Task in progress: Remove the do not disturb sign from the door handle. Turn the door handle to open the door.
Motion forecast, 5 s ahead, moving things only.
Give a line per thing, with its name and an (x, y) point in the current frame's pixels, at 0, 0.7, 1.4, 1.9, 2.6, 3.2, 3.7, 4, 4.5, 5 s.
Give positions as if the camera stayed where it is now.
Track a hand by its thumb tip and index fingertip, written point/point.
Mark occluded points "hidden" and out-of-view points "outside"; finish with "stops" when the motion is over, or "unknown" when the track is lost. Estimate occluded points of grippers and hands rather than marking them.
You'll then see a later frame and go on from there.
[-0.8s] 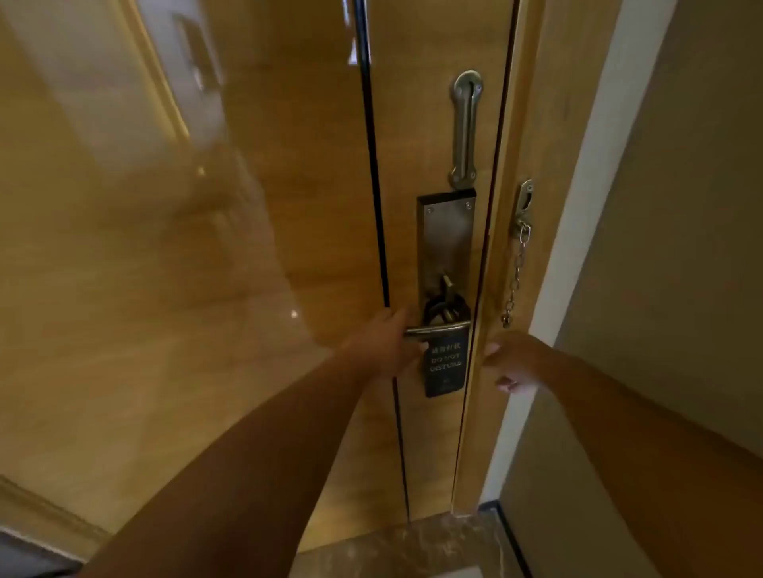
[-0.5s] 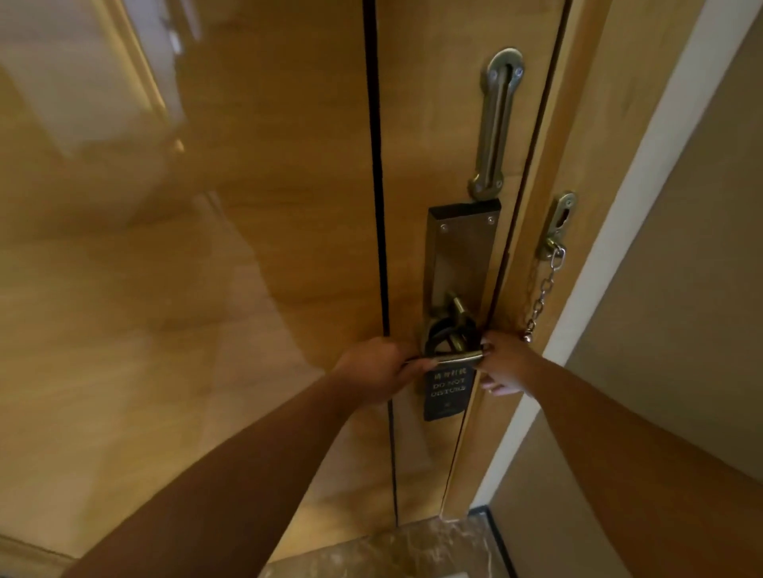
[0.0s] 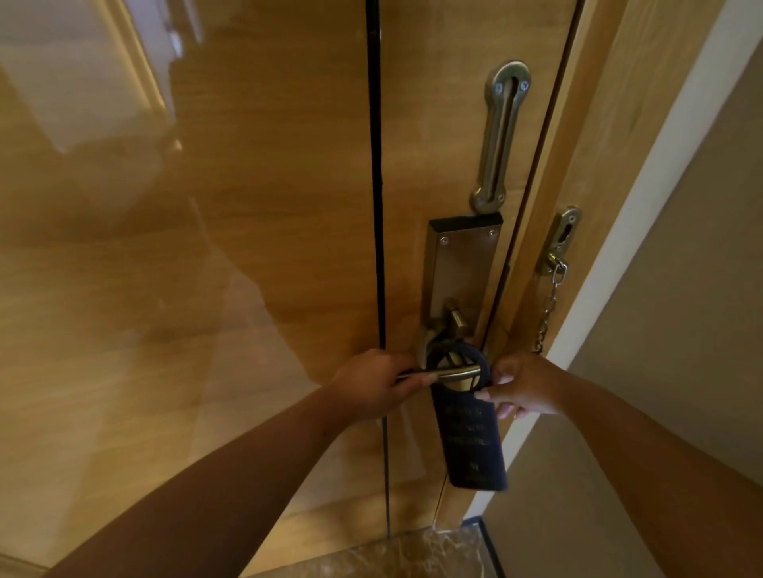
black do not disturb sign: (467, 424) (401, 439) (487, 503) (486, 435) (533, 448) outside hidden hidden hidden hidden
glossy wooden door: (274, 280) (274, 280) (274, 280) (274, 280) (251, 340) outside hidden hidden hidden hidden
metal lever door handle: (434, 374) (431, 377) (445, 371) (445, 375) (466, 435) outside hidden hidden hidden hidden
left hand: (433, 371)/(418, 386) (412, 321)/(402, 350) (463, 359)/(425, 389) (454, 355)/(455, 390) (473, 410)/(483, 434) outside unknown
right hand: (476, 395)/(485, 393) (418, 427)/(424, 422) (485, 454)/(475, 457) (501, 392)/(505, 406) (545, 397)/(541, 414) outside unknown

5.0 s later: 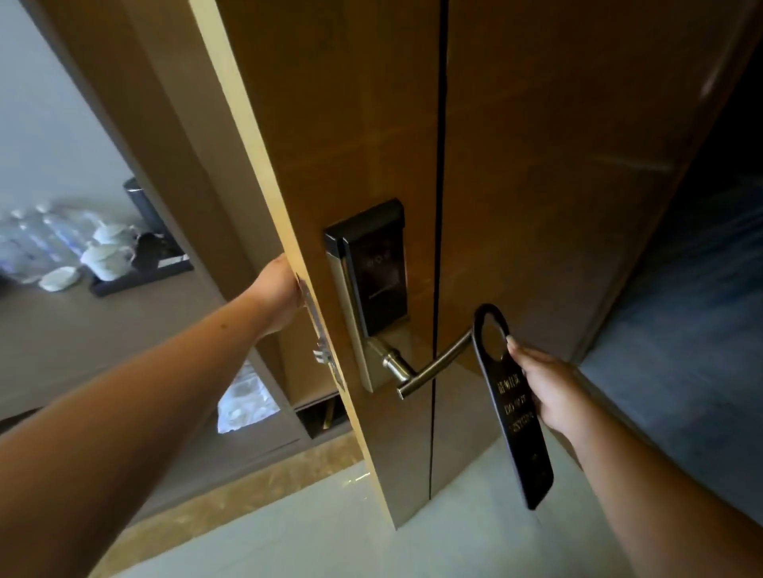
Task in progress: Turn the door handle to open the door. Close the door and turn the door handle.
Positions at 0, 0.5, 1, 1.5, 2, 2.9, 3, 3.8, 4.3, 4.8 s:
black do not disturb sign: (515, 408) (411, 406) (382, 399) (490, 474) (490, 474) hidden hidden hidden hidden hidden
glossy wooden door: (459, 226) (435, 235) (462, 237) (535, 294) (724, 356) outside outside outside outside outside
metal lever door handle: hidden hidden hidden (385, 364) (528, 425) outside outside outside outside outside
left hand: (314, 264)/(328, 265) (290, 234)/(307, 239) (307, 253)/(328, 264) (406, 333)/(416, 344) (516, 469)/(559, 452) outside outside outside outside outside
right hand: (505, 339)/(495, 353) (397, 357)/(402, 368) (403, 389)/(409, 386) (419, 541)/(450, 519) outside outside outside unknown

